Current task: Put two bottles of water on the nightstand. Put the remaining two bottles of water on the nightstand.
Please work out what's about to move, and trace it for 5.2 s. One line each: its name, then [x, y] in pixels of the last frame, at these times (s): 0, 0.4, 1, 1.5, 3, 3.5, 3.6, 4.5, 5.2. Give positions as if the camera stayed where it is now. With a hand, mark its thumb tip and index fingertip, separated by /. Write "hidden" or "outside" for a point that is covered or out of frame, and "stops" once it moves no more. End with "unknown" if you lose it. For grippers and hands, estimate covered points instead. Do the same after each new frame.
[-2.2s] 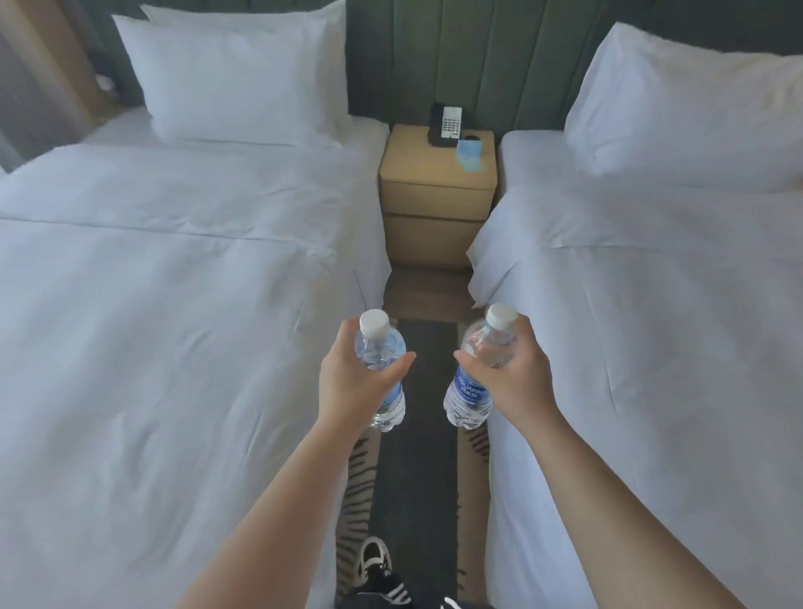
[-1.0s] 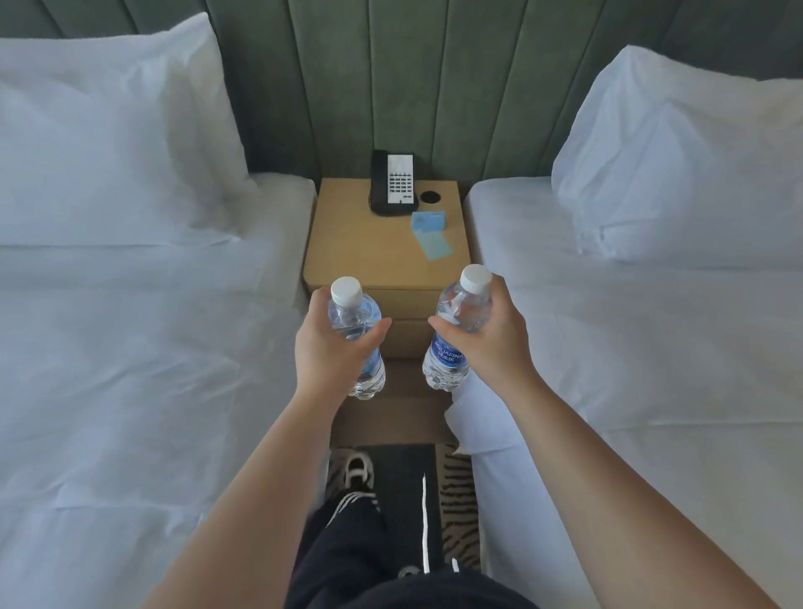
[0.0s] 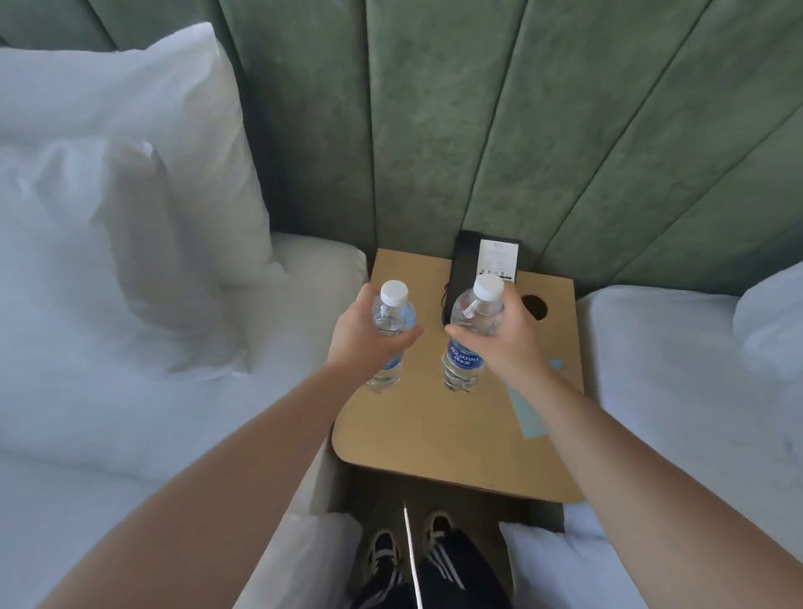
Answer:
clear water bottle with blue label: [390, 335] [396, 274] [393, 263] [389, 257] [396, 224] [396, 225] [396, 227] [396, 227] hidden
clear water bottle with blue label: [473, 334] [437, 282] [432, 267] [433, 269] [427, 230] [428, 231] [422, 238] stops
left hand: [422, 326]/[391, 297] [417, 273]/[396, 252] [407, 265]/[390, 230] [399, 253]/[385, 237] [409, 216]/[388, 203] [407, 219]/[375, 199] [404, 224]/[377, 205] [471, 378]/[441, 325] outside
right hand: [445, 327]/[472, 291] [417, 278]/[435, 253] [412, 271]/[429, 241] [416, 267]/[429, 242] [414, 226]/[437, 213] [417, 226]/[443, 209] [425, 224]/[451, 207] [567, 385]/[579, 358] outside

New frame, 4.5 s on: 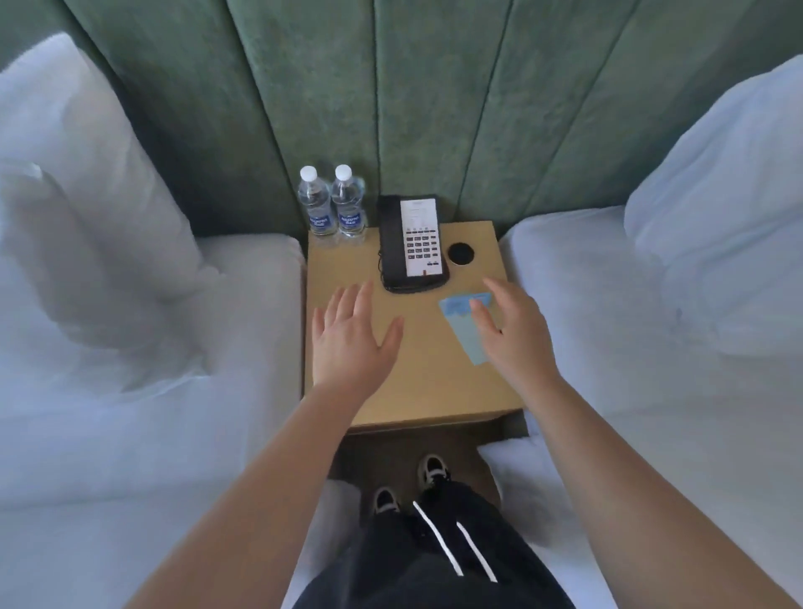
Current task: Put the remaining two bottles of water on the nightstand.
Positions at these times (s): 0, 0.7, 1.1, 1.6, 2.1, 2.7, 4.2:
left hand: [397, 314]/[365, 277] [799, 588]/[776, 502] outside unknown
right hand: [474, 300]/[483, 277] outside outside unknown

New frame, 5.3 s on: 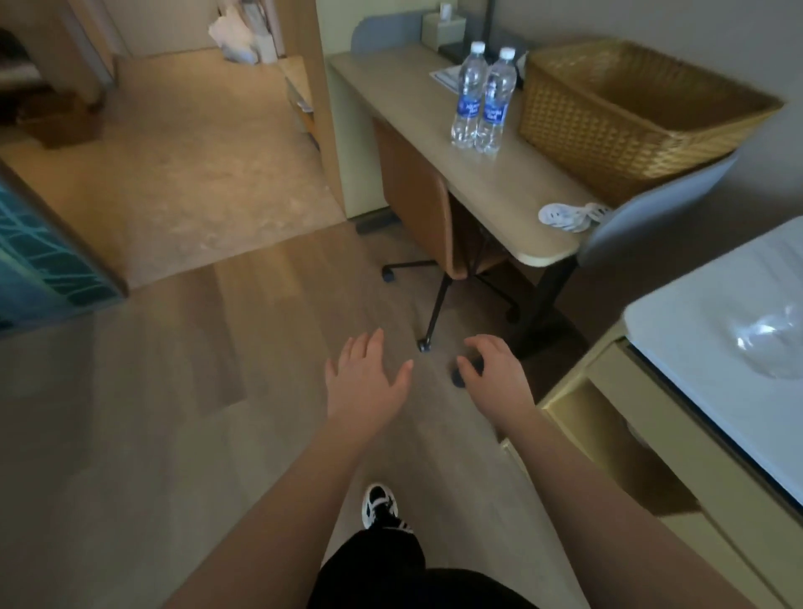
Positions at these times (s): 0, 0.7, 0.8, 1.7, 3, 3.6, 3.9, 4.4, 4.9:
clear water bottle with blue label: [469, 97] [469, 97] [469, 97] [473, 94] [496, 143] [499, 307] [443, 444] outside hidden
clear water bottle with blue label: [496, 102] [496, 102] [496, 102] [496, 94] [497, 143] [441, 353] [307, 504] outside hidden
left hand: [407, 357]/[376, 326] [408, 170]/[394, 150] [419, 157]/[408, 140] [492, 62]/[485, 62] [498, 124]/[512, 115] [486, 297]/[524, 295] [412, 454]/[463, 474] outside unknown
right hand: [457, 354]/[464, 335] [446, 175]/[455, 168] [456, 161]/[464, 156] [479, 74]/[519, 61] [495, 126]/[519, 115] [464, 329]/[477, 363] [343, 498]/[301, 560] outside unknown

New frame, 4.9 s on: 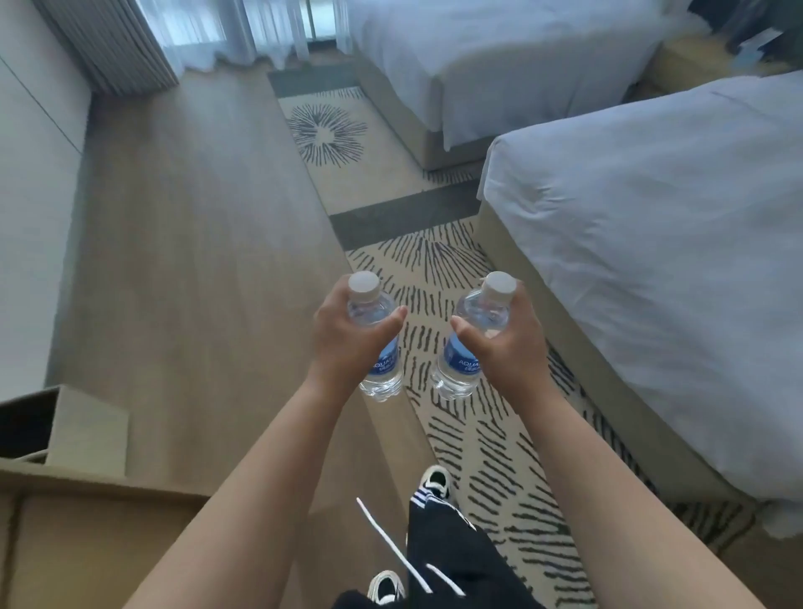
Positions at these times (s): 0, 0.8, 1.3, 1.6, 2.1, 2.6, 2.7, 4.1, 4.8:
clear water bottle with blue label: [374, 337] [414, 77] [423, 7] outside outside outside outside outside outside
clear water bottle with blue label: [474, 337] [463, 72] [462, 2] outside outside outside outside outside outside
left hand: [405, 308]/[382, 290] [432, 63]/[420, 55] [438, 2]/outside outside outside outside outside outside outside
right hand: [451, 320]/[480, 294] [452, 71]/[469, 60] [458, 3]/outside outside outside outside outside outside outside

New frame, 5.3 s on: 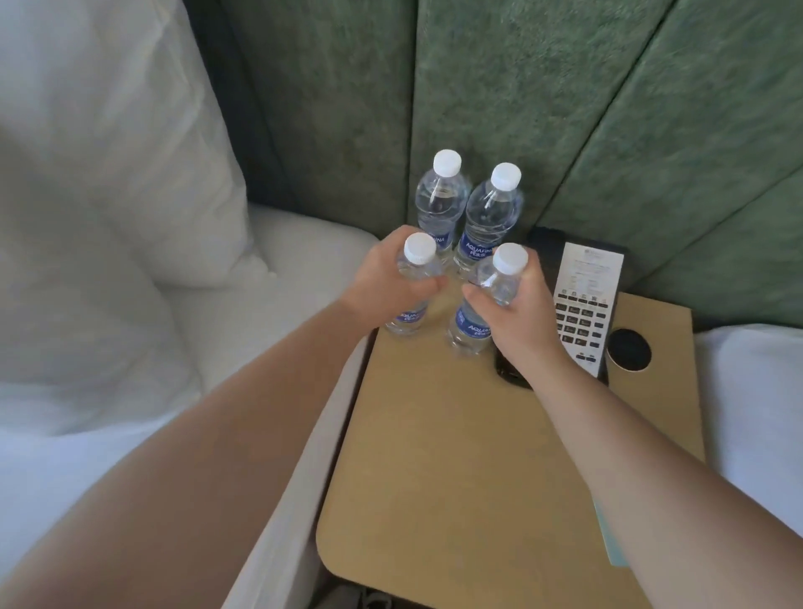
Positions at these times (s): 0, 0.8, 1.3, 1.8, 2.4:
clear water bottle with blue label: [413, 284] [419, 278] [430, 256] stops
clear water bottle with blue label: [486, 300] [484, 298] [482, 266] stops
left hand: [443, 279]/[433, 251] [437, 258]/[408, 247] [446, 241]/[428, 226] [448, 236]/[425, 221] [442, 239]/[393, 196]
right hand: [461, 285]/[493, 254] [481, 289]/[503, 258] [474, 250]/[502, 245] [473, 260]/[498, 228] [489, 248]/[533, 213]

